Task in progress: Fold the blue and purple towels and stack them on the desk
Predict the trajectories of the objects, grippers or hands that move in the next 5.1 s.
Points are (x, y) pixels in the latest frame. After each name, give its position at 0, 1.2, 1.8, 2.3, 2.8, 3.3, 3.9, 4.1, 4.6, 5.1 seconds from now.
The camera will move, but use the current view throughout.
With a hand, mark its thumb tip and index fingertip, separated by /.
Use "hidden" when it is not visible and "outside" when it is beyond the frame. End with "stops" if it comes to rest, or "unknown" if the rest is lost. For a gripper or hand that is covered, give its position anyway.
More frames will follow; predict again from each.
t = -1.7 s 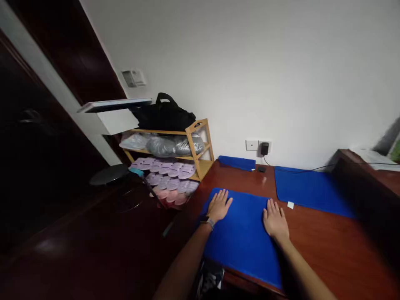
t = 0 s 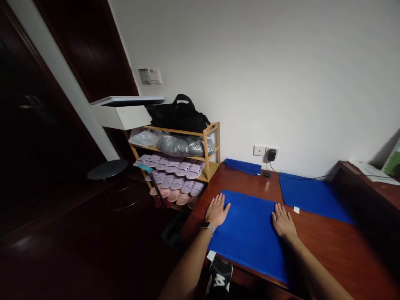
left hand: (230, 204)/(225, 194) (239, 208)/(235, 198) (232, 207)/(226, 197) (225, 201)/(221, 196) (265, 211)/(262, 200) (227, 194)/(222, 188) (253, 212)/(250, 201) (232, 208)/(228, 196) stops
right hand: (273, 214)/(277, 206) (273, 223)/(276, 213) (272, 217)/(276, 208) (273, 211)/(277, 203) (273, 211)/(276, 203) unknown

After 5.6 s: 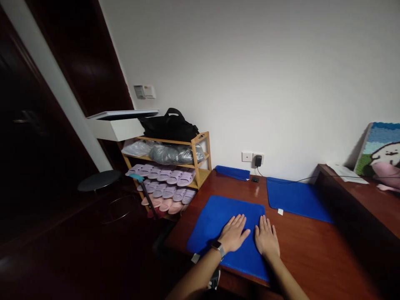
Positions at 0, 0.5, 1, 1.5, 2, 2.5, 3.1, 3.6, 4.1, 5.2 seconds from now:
folded blue towel: (228, 231) (228, 231) (228, 231) (228, 231) (228, 231) (228, 231) (228, 231) (228, 231) (218, 230) (318, 186)
folded blue towel: (295, 198) (295, 198) (295, 198) (295, 198) (295, 198) (295, 195) (304, 229) (310, 249) (328, 258) (328, 258)
left hand: (249, 231)/(249, 217) (212, 223)/(209, 211) unknown
right hand: (257, 228)/(262, 217) (257, 227)/(262, 217) (254, 248)/(261, 234) (254, 244)/(261, 231) (251, 242)/(258, 230) (275, 207)/(276, 200) (270, 253)/(274, 237) (257, 272)/(259, 250) (253, 263)/(245, 258) (388, 195)/(373, 187)

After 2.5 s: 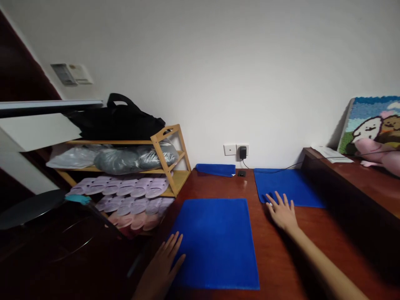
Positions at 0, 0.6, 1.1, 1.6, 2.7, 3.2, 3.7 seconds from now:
folded blue towel: (212, 239) (212, 239) (212, 239) (199, 262) (318, 178) (299, 229) (300, 236)
folded blue towel: (286, 187) (302, 227) (317, 258) (360, 292) (360, 292) (360, 292) hidden
left hand: (181, 258)/(183, 237) (183, 256)/(185, 235) (169, 293)/(178, 267) unknown
right hand: (268, 205)/(268, 195) (269, 266)/(271, 242) outside/(256, 268) outside outside/(388, 172) (373, 285)/(361, 274) (370, 294)/(363, 282)

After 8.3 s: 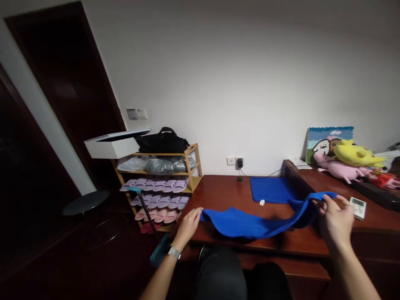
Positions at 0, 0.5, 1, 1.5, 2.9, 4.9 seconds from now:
long blue towel: (259, 225) (268, 234) (246, 188) (244, 220) (239, 224) (241, 225)
left hand: (200, 212)/(204, 209) (174, 188)/(177, 185) (175, 170)/(177, 169) (183, 232)/(188, 232) (203, 197)/(200, 193) (206, 203)/(205, 198)
right hand: (323, 193)/(333, 195) (356, 208)/(354, 206) (318, 174)/(319, 175) (307, 240)/(305, 242) (283, 212)/(283, 207) (285, 213)/(283, 200)

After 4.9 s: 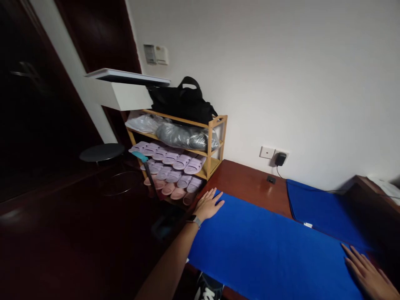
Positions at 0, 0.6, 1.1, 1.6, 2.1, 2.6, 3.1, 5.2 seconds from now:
right hand: (348, 263)/(345, 239) (231, 213)/(236, 201) (340, 258)/(340, 247) (346, 258)/(349, 246) (299, 230)/(298, 219) (272, 226)/(275, 214) (349, 258)/(351, 246) (351, 260)/(353, 248)

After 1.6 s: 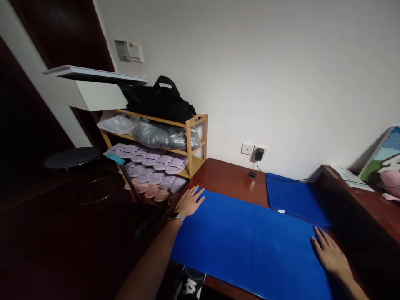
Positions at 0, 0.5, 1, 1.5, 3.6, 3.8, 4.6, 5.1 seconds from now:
right hand: (312, 238)/(316, 228) (273, 218)/(273, 209) (250, 217)/(253, 207) (315, 238)/(318, 228) (317, 239)/(320, 230) (310, 234)/(312, 225) (305, 235)/(308, 226) (319, 239)/(321, 230)

